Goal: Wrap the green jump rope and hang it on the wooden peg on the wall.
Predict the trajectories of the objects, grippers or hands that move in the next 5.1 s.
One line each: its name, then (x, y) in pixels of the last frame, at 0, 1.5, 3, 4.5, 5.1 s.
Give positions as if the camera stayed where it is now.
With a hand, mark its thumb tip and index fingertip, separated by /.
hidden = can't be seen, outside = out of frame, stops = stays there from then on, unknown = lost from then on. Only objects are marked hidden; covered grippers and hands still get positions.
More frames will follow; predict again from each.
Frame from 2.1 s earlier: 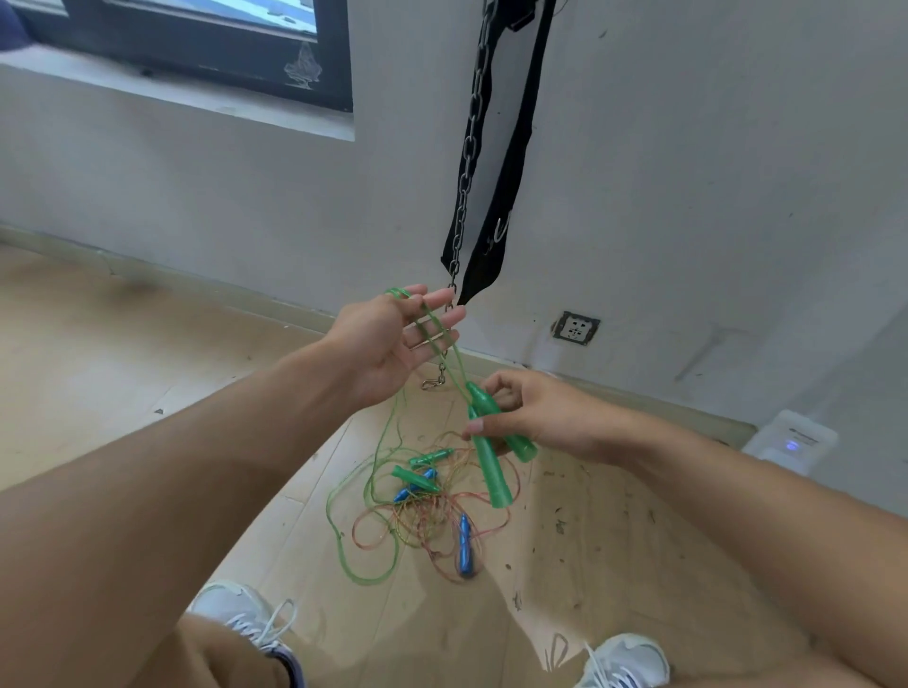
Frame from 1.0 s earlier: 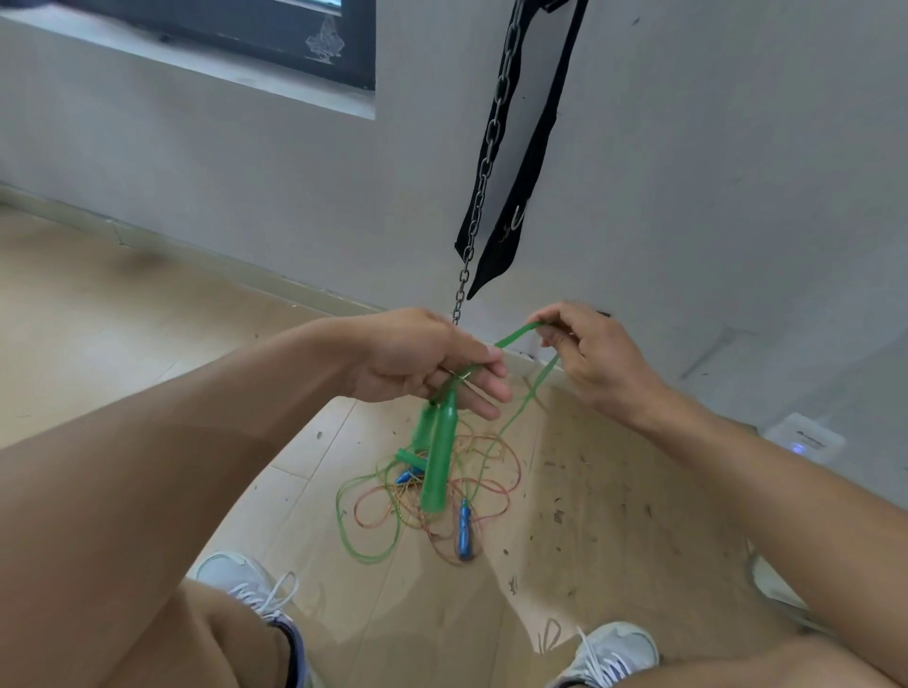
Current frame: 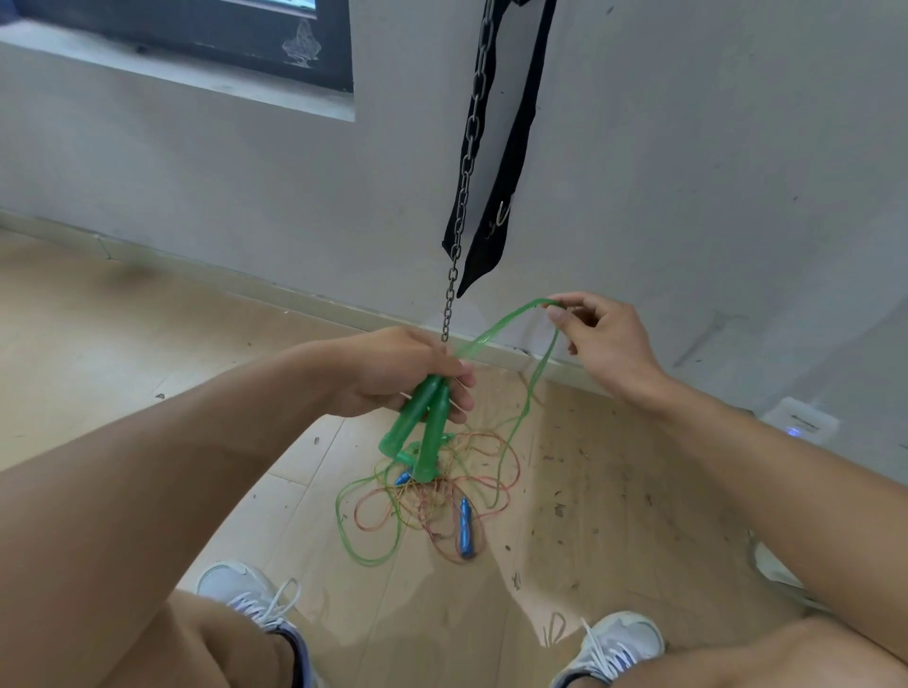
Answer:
green jump rope: (424, 416) (465, 354) (485, 349) (503, 396) (514, 415)
left hand: (468, 365)/(468, 387) (472, 396)/(453, 362) (485, 382)/(462, 379) (537, 430)/(519, 421) (546, 445)/(502, 439)
right hand: (552, 305)/(544, 301) (477, 366)/(475, 336) (562, 342)/(559, 328) (521, 391)/(523, 385) (536, 410)/(522, 395)

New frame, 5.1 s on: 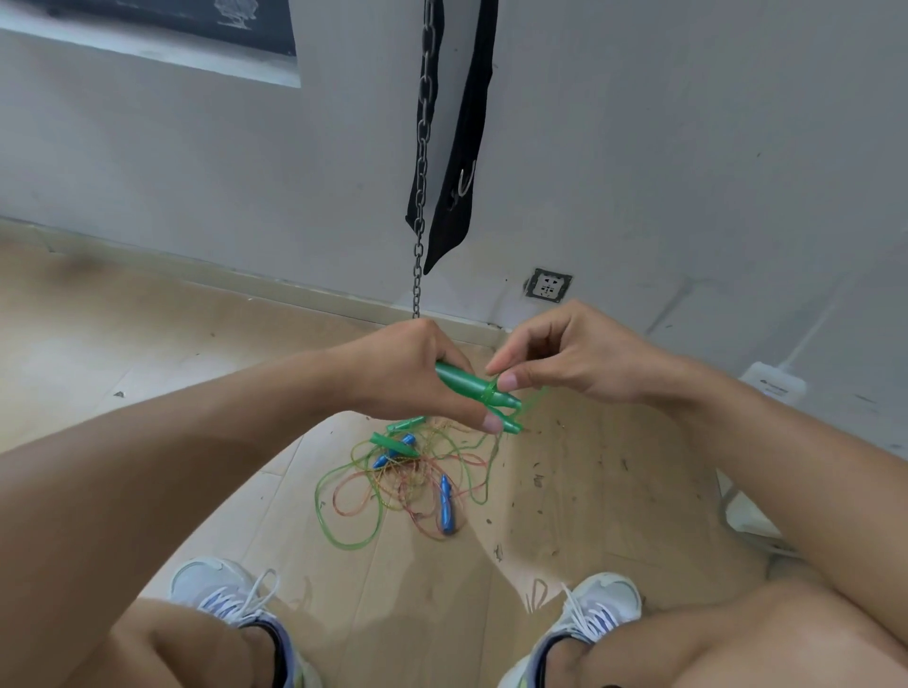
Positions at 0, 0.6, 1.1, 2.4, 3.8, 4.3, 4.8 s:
green jump rope: (475, 390) (470, 306) (470, 314) (432, 298) (415, 284) (475, 331) (479, 340)
left hand: (508, 419)/(465, 416) (469, 271)/(442, 331) (462, 279)/(412, 330) (403, 235)/(396, 284) (379, 220)/(369, 292) (460, 255)/(412, 315) (476, 252)/(430, 328)
right hand: (497, 383)/(483, 369) (459, 336)/(439, 341) (480, 335)/(518, 359) (430, 355)/(425, 376) (419, 343)/(395, 359) (477, 265)/(487, 307) (472, 279)/(465, 316)

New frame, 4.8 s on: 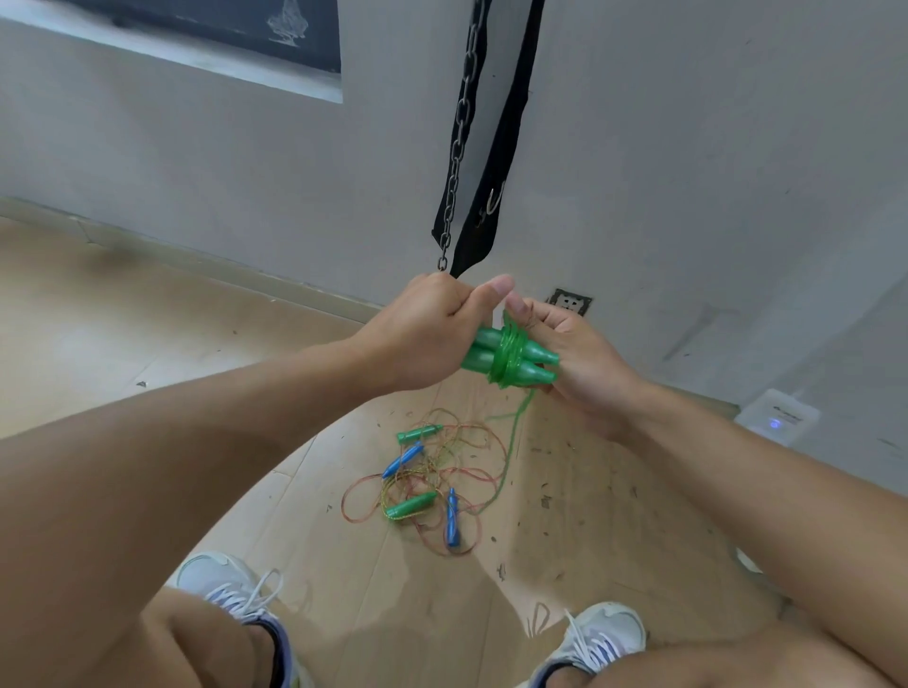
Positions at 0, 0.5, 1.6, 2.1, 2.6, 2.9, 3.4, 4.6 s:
green jump rope: (505, 356) (474, 304) (485, 326) (449, 335) (490, 354) (478, 325) (473, 311) (494, 350)
left hand: (508, 271)/(457, 341) (450, 230)/(424, 309) (467, 246)/(433, 317) (437, 265)/(406, 329) (494, 268)/(445, 339) (460, 236)/(427, 321) (448, 230)/(424, 316) (492, 256)/(441, 322)
right hand: (503, 297)/(493, 332) (473, 333)/(445, 355) (484, 348)/(479, 352) (426, 378)/(445, 408) (489, 304)/(491, 321) (469, 351)/(471, 371) (478, 333)/(460, 372) (493, 281)/(486, 336)

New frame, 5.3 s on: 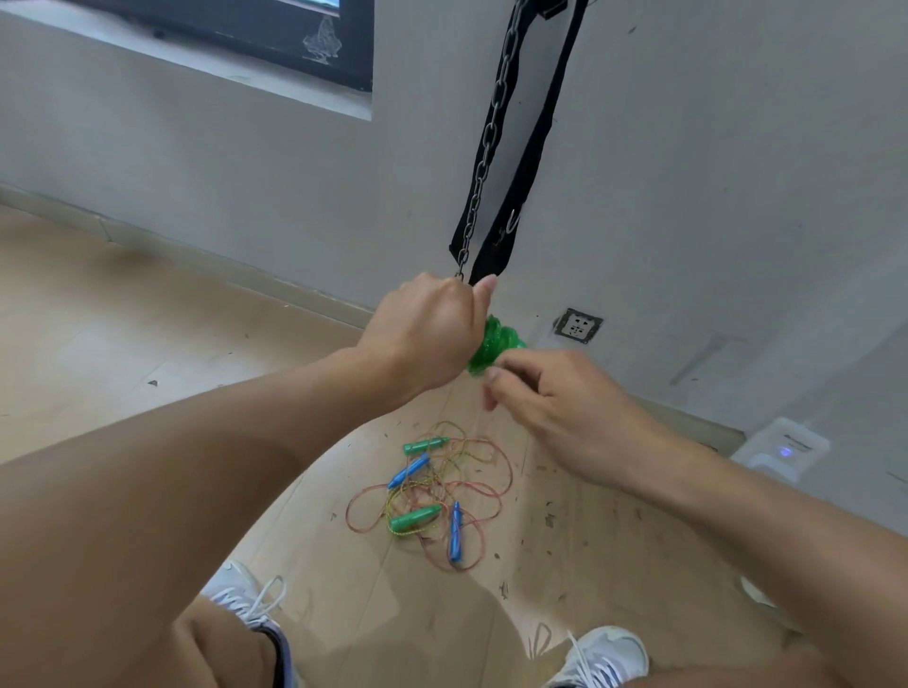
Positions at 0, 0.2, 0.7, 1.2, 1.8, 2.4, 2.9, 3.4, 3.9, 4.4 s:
green jump rope: (492, 345) (507, 363) (512, 375) (493, 319) (486, 318) (495, 321) (492, 325) (496, 332) (501, 342) (501, 344)
left hand: (491, 266)/(455, 335) (517, 280)/(465, 340) (545, 342)/(466, 356) (485, 271)/(465, 328) (476, 284)/(477, 334) (480, 282)/(491, 336) (487, 291)/(490, 341) (494, 291)/(497, 344) (492, 293)/(491, 359) (493, 297)/(491, 360)
right hand: (487, 370)/(493, 412) (516, 335)/(555, 366) (542, 329)/(528, 344) (524, 332)/(515, 314) (531, 322)/(528, 308) (530, 314)/(512, 302) (546, 311)/(533, 293) (549, 317)/(539, 311) (538, 339)/(528, 326) (528, 349)/(507, 336)

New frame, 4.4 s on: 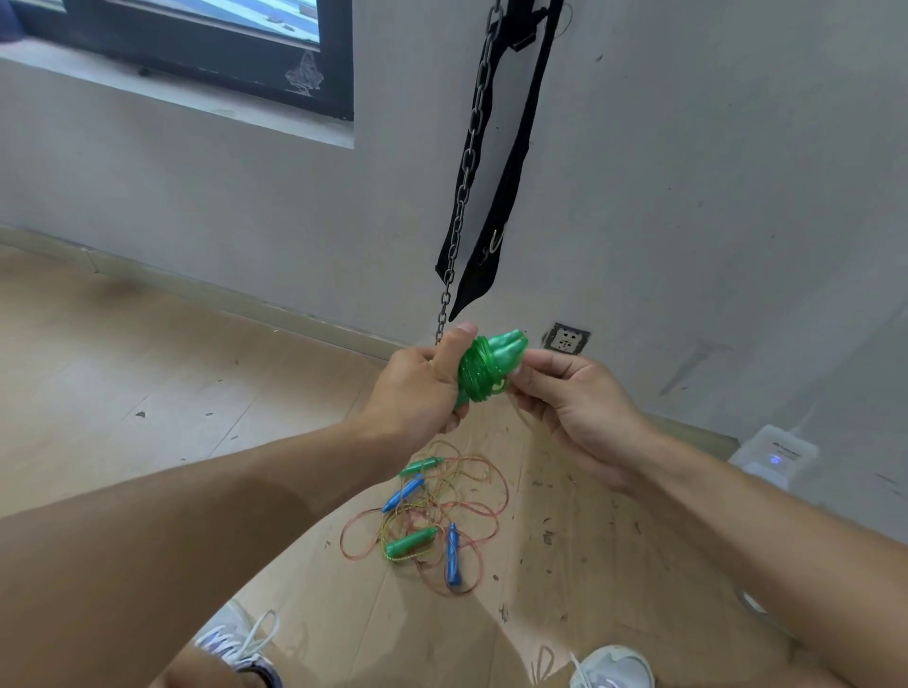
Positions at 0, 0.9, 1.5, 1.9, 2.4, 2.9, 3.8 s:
green jump rope: (484, 366) (474, 372) (483, 376) (489, 365) (478, 368) (457, 396) (470, 400)
left hand: (473, 319)/(474, 382) (467, 341)/(468, 393) (476, 350)/(484, 397) (471, 327)/(483, 392) (477, 326)/(439, 377) (468, 358)/(442, 406) (502, 348)/(468, 393)
right hand: (510, 370)/(489, 358) (505, 364)/(507, 352) (519, 349)/(521, 343) (515, 354)/(520, 344) (510, 356)/(508, 357) (543, 335)/(555, 332) (505, 359)/(521, 298)

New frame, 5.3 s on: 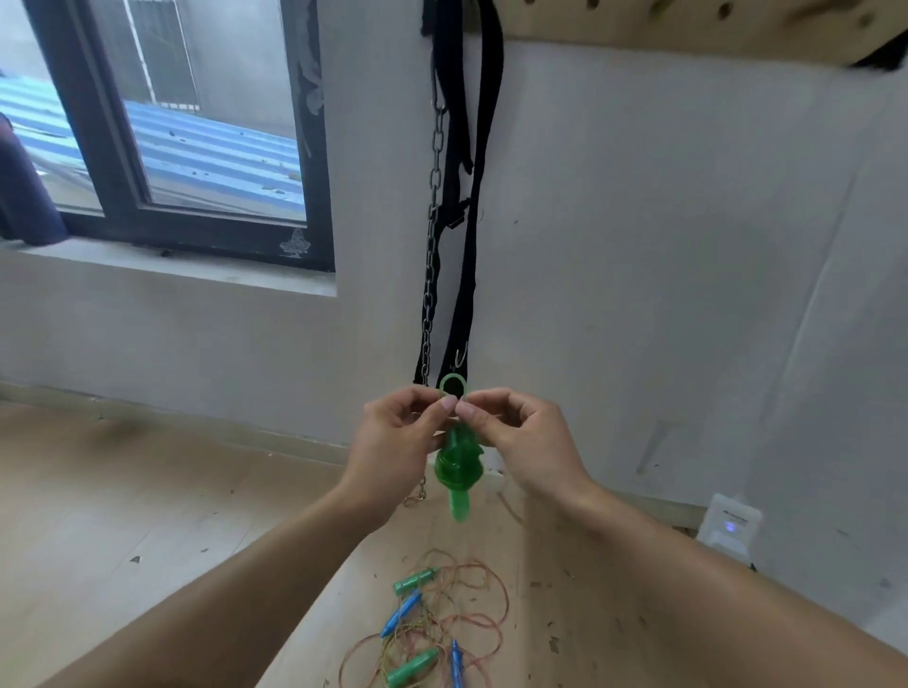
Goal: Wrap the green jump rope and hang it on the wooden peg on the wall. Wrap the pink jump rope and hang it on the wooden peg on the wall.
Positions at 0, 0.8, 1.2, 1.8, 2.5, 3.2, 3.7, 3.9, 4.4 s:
green jump rope: (458, 462) (662, 68) outside outside outside outside outside hidden hidden
left hand: (449, 402)/(457, 407) outside outside outside outside outside outside (498, 205)/(498, 159) (408, 578)/(392, 536)
right hand: (460, 408)/(460, 404) outside/(667, 3) outside outside outside outside outside (517, 176)/(518, 164) (441, 581)/(431, 564)

